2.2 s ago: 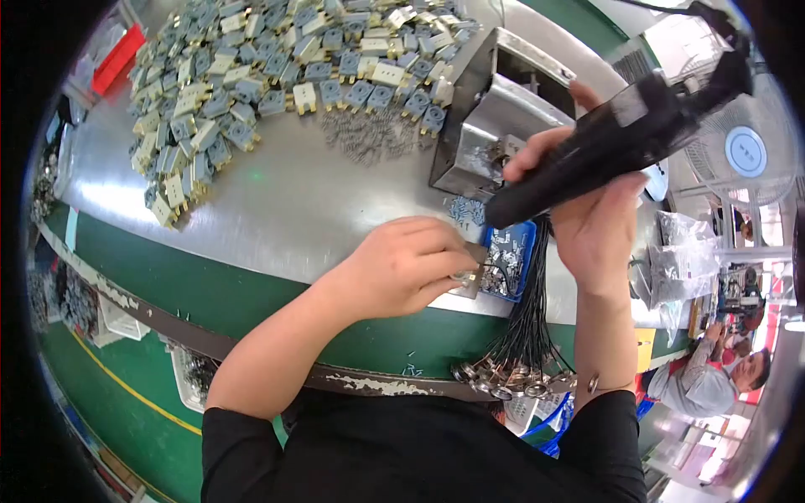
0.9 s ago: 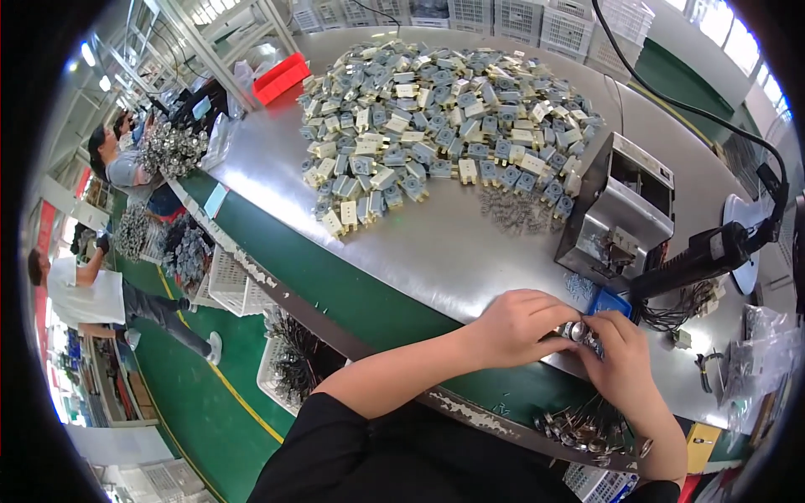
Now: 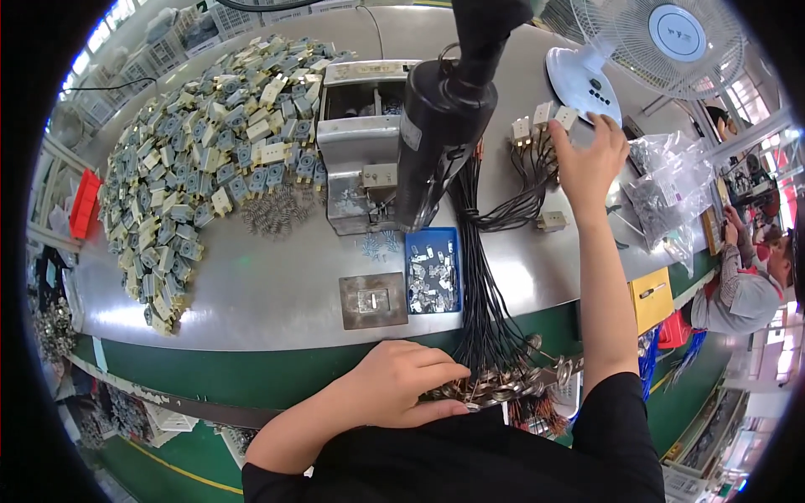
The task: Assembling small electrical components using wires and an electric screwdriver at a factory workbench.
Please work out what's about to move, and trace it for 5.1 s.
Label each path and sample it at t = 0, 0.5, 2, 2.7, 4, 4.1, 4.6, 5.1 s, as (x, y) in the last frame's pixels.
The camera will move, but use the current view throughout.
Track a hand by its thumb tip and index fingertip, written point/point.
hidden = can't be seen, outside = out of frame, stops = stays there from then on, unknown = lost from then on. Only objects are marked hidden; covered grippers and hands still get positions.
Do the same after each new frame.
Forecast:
round metal cap with black wire: hidden hidden (468, 406) (416, 392) (372, 338) (373, 338) (372, 364) (390, 338)
left hand: (458, 411)/(464, 377) (491, 423)/(494, 383) (478, 426)/(478, 386) (437, 404)/(417, 370) (370, 349)/(388, 316) (372, 348)/(390, 312) (386, 407)/(376, 354) (395, 357)/(380, 329)
right hand: (561, 124)/(589, 113) (484, 272)/(478, 264) (477, 321)/(476, 299) (428, 300)/(439, 281) (398, 329)/(389, 317) (399, 332)/(390, 320) (391, 358)/(395, 346) (398, 323)/(393, 315)

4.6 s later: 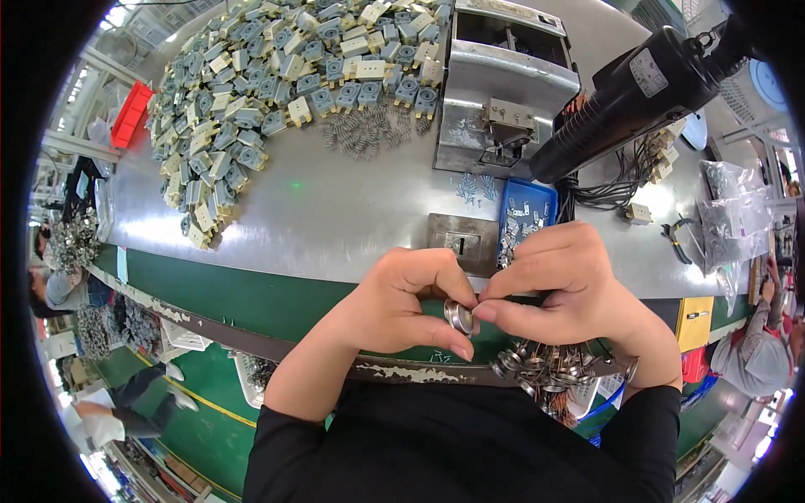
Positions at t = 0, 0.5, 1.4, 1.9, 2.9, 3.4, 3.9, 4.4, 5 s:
round metal cap with black wire: (460, 317) (485, 290) (471, 270) (471, 256) (473, 301) (546, 245) (565, 268) (561, 277) (569, 292)
grey and cream switch housing: hidden hidden hidden hidden (224, 215) (312, 232) (389, 234) (421, 267) (460, 240)
left hand: (463, 368)/(464, 307) (482, 314)/(478, 279) (456, 258)/(483, 270) (476, 267)/(476, 242) (237, 237)/(214, 213) (313, 240)/(315, 208) (363, 227)/(387, 184) (437, 273)/(424, 242) (459, 263)/(467, 229)
right hand: (485, 313)/(495, 301) (496, 276)/(500, 265) (516, 266)/(488, 247) (513, 270)/(479, 236) (542, 257)/(539, 250) (554, 242)/(562, 229) (563, 255)/(553, 240) (570, 256)/(549, 243) (571, 254)/(554, 245)

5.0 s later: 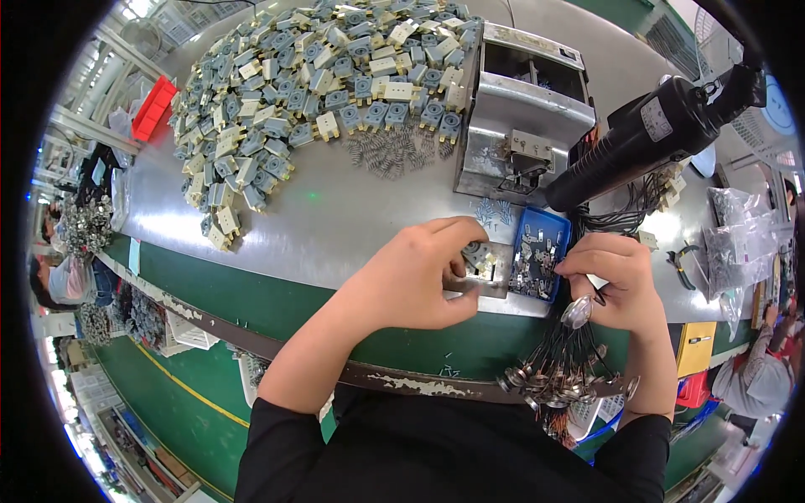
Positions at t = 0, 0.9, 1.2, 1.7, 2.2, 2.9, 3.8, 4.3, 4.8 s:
round metal cap with black wire: (576, 313) (568, 306) (566, 309) (558, 319) (548, 317) (501, 272) (464, 237) (540, 282) (532, 269)
small coil spring: hidden hidden hidden (397, 178) (413, 200) hidden hidden hidden hidden
left hand: (475, 282)/(485, 250) (465, 285)/(477, 270) (445, 234)/(451, 211) (396, 194)/(396, 184) (406, 183)/(422, 183) (492, 260)/(504, 237) (385, 178)/(399, 173) (476, 279)/(480, 261) (478, 283)/(484, 263)
right hand: (580, 278)/(565, 269) (574, 279)/(561, 267) (575, 285)/(560, 274) (578, 300)/(559, 291) (570, 326)/(562, 321) (497, 289)/(502, 261) (480, 251)/(484, 239) (572, 301)/(559, 296) (561, 285)/(545, 273)

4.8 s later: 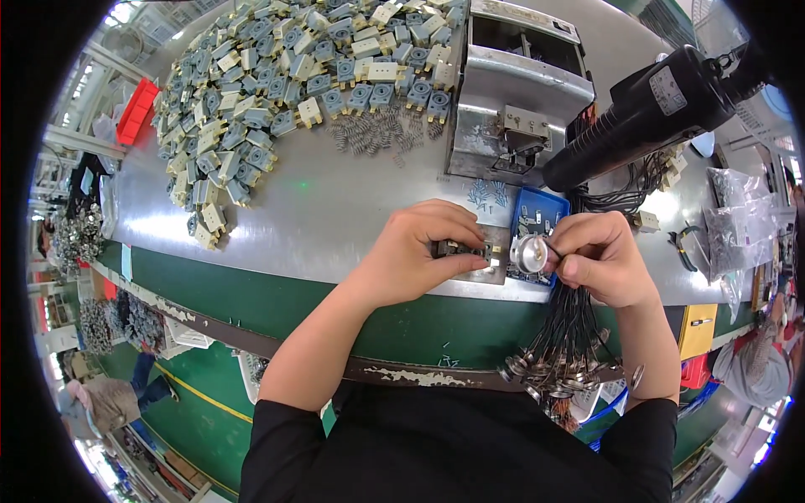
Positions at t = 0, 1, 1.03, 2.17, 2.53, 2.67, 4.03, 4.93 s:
black electric screwdriver: (639, 116) (639, 116) (639, 116) (639, 116) (639, 116) (639, 116) (639, 116) (635, 67)
round metal cap with black wire: (531, 253) (476, 250) stops
right hand: (562, 269)/(545, 256) (511, 257)/(506, 245) (512, 257)/(506, 245) (525, 247)/(511, 242) (515, 240)/(498, 222) (515, 233)/(503, 212) (707, 186)/(690, 103) (736, 84)/(600, 5)

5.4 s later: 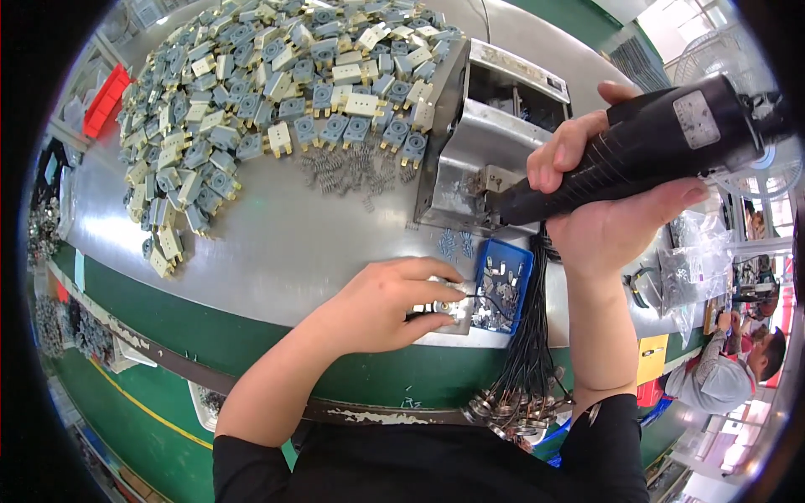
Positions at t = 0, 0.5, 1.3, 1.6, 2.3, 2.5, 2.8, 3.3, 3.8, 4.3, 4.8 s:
black electric screwdriver: (629, 151) (613, 266) (587, 317) (622, 282) (629, 140) (628, 136) (624, 142) (591, 246) (566, 256) (564, 285) (619, 225)
right hand: (724, 213)/(590, 85) (698, 367)/(569, 171) (529, 387)/(555, 272) (726, 356)/(611, 138) (722, 185)/(606, 71) (720, 179)/(605, 74) (718, 181)/(599, 76) (695, 332)/(523, 119) (654, 356)/(486, 169) (631, 371)/(476, 190) (718, 330)/(574, 99)

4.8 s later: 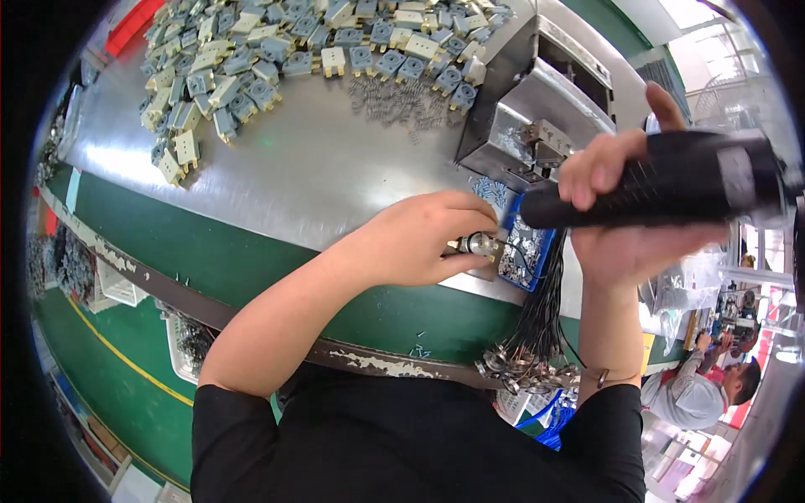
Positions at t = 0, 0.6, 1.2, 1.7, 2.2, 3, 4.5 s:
black electric screwdriver: (654, 182) (635, 151) stops
round metal cap with black wire: (479, 244) (482, 273) (486, 263) hidden hidden hidden hidden
grey and cream switch housing: (473, 246) (476, 276) (478, 265) (665, 191) (664, 172) (664, 172) hidden
round metal cap with black wire: hidden hidden hidden hidden (514, 359) (519, 370) (479, 274)
left hand: (480, 263)/(493, 234) (471, 282)/(481, 266) (479, 278)/(488, 252) (502, 355)/(509, 336) (504, 362)/(510, 346) (524, 392)/(545, 358) (511, 306)/(510, 255)
right hand: (736, 261)/(634, 76) (514, 285)/(528, 239) (499, 279)/(511, 252) (653, 174)/(681, 182) (552, 270)/(560, 283) (557, 275)/(555, 281) (538, 278)/(552, 269)

